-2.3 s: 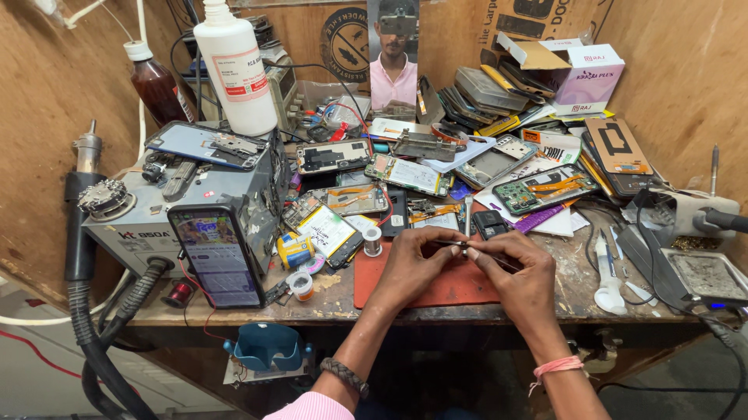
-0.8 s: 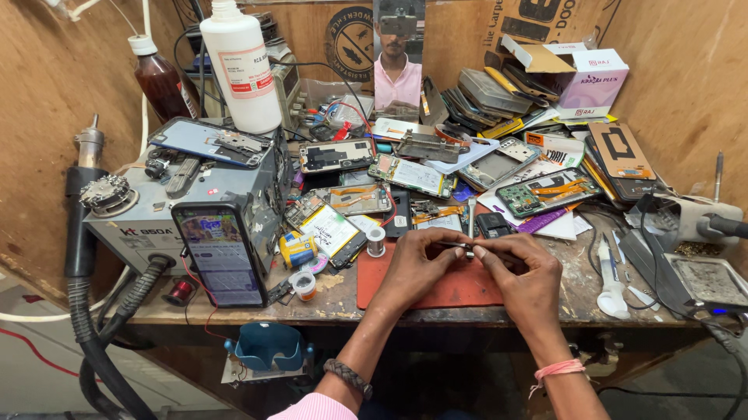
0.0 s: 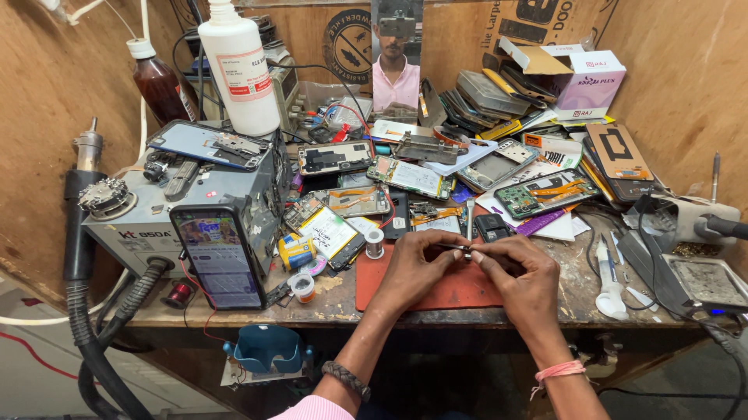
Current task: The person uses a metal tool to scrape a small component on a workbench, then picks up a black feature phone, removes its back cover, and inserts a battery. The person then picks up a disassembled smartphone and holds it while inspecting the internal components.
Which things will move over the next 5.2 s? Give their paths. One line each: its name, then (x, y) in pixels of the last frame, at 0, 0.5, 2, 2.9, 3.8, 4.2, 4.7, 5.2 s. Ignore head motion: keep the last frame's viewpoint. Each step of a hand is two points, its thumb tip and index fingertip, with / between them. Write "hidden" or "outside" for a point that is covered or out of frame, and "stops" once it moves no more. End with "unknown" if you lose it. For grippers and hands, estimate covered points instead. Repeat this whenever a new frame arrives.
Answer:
black feature phone: (493, 228) (493, 228) (493, 228) (503, 229) (480, 237) (478, 238) stops
black phone battery: (448, 247) (448, 247) (409, 230) hidden (447, 242) (469, 248) (472, 248) (479, 246)
thin metal scraping blade: (473, 249) (474, 249) hidden (469, 270) hidden hidden hidden hidden
left hand: (461, 251)/(467, 242) (460, 251)/(466, 241) (414, 228)/(401, 215) (434, 244)/(413, 229) (452, 247)/(463, 229) (464, 255)/(455, 231) (465, 253)/(462, 224) (468, 260)/(466, 228)
right hand: (477, 257)/(478, 245) (480, 255)/(482, 244) (477, 251)/(470, 234) (490, 248)/(520, 224) (476, 272)/(478, 231) (474, 272)/(474, 239) (467, 270)/(469, 241) (479, 258)/(469, 242)

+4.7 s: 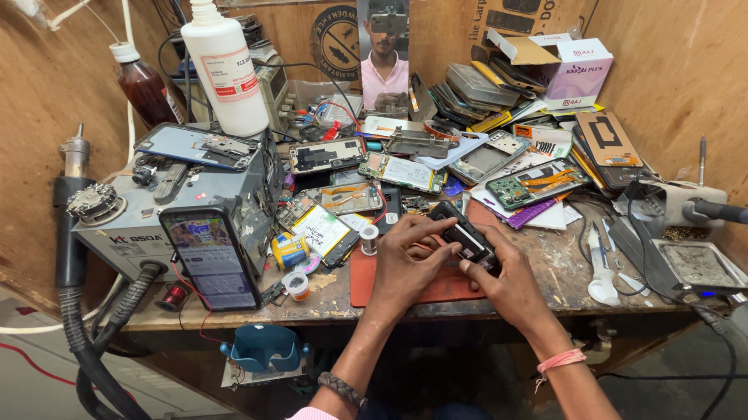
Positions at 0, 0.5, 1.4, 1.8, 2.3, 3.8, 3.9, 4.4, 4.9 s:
left hand: (457, 247)/(453, 217) (460, 254)/(457, 222) (447, 237)/(445, 208) (449, 239)/(436, 215) (449, 243)/(439, 217) (447, 241)/(445, 216) (447, 242)/(442, 220) (444, 232)/(447, 226) (444, 239)/(434, 217)
right hand: (460, 263)/(461, 234) (471, 251)/(461, 236) (464, 256)/(458, 241) (461, 255)/(457, 237) (457, 256)/(455, 240) (461, 250)/(459, 234) (468, 249)/(461, 238) (461, 258)/(453, 253) (464, 255)/(455, 243)

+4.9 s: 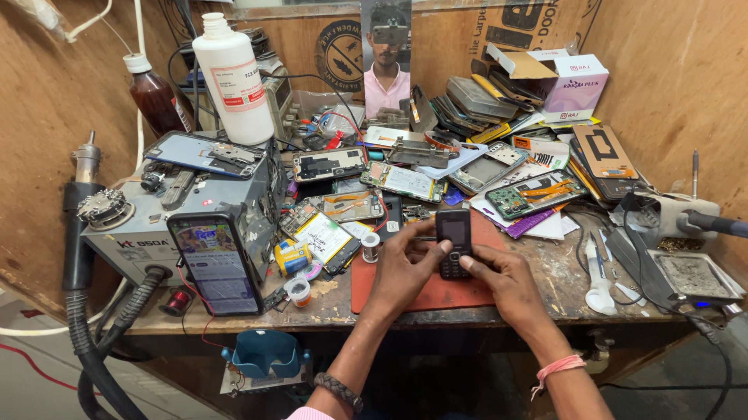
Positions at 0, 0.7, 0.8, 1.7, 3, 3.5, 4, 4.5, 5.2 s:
black feature phone: (453, 244) (457, 242) (457, 242) (464, 239) (463, 239) (463, 239) (462, 240) (460, 241) (478, 233)
left hand: (444, 246)/(435, 226) (449, 252)/(445, 242) (451, 251)/(447, 242) (456, 256)/(451, 241) (458, 260)/(450, 241) (458, 262)/(450, 240) (456, 256)/(450, 242) (453, 253)/(449, 243) (401, 220)/(404, 208)
right hand: (464, 262)/(456, 251) (470, 259)/(456, 250) (471, 259)/(455, 252) (475, 254)/(468, 248) (475, 254)/(467, 248) (475, 253)/(466, 247) (474, 255)/(467, 249) (473, 255)/(465, 245) (487, 245)/(480, 235)

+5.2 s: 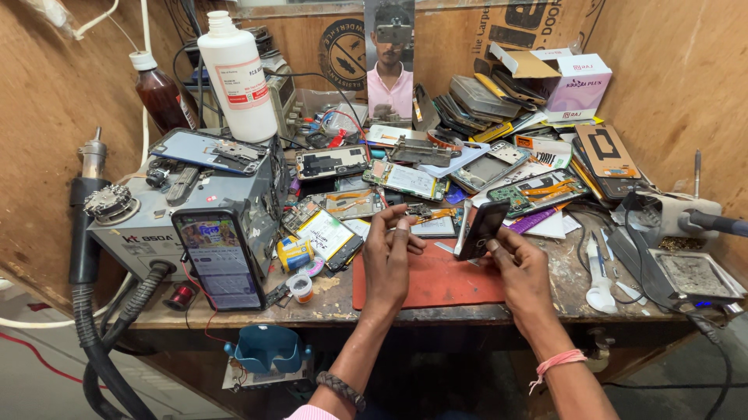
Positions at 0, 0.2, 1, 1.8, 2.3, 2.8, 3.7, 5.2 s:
black feature phone: (480, 231) (478, 231) (473, 234) (472, 234) (471, 235) (465, 240) (457, 238) (453, 243)
black phone back cover: (394, 201) (394, 201) (395, 207) (433, 210) (441, 231) (441, 228) (442, 235) (452, 220)
left hand: (403, 217)/(406, 206) (413, 232)/(412, 215) (419, 254)/(413, 223) (415, 231)/(408, 208) (437, 244)/(428, 237) (428, 249)/(421, 215) (437, 240)/(440, 226) (442, 236)/(439, 217)
right hand: (489, 243)/(482, 233) (487, 244)/(483, 228) (482, 248)/(481, 232) (481, 247)/(481, 231) (482, 247)/(480, 233) (475, 252)/(471, 242) (472, 256)/(468, 241) (462, 259)/(459, 243)

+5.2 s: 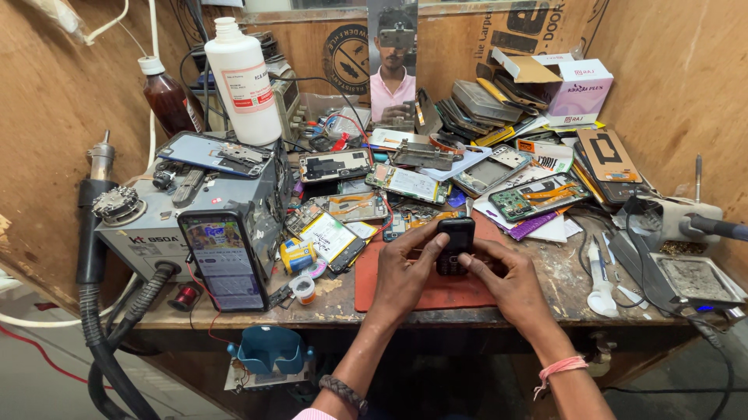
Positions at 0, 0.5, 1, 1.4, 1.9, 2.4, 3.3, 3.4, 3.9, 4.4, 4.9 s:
black phone back cover: (455, 223) (457, 225) (454, 241) (460, 236) (462, 245) (461, 248) (452, 245) (452, 245) (455, 257) stops
left hand: (443, 239)/(441, 220) (449, 246)/(446, 225) (429, 235)/(420, 209) (433, 236)/(432, 213) (450, 256)/(446, 228) (453, 255)/(454, 238) (447, 238)/(442, 230) (451, 251)/(438, 236) (449, 256)/(445, 241) (450, 256)/(448, 243) (427, 251)/(443, 237)

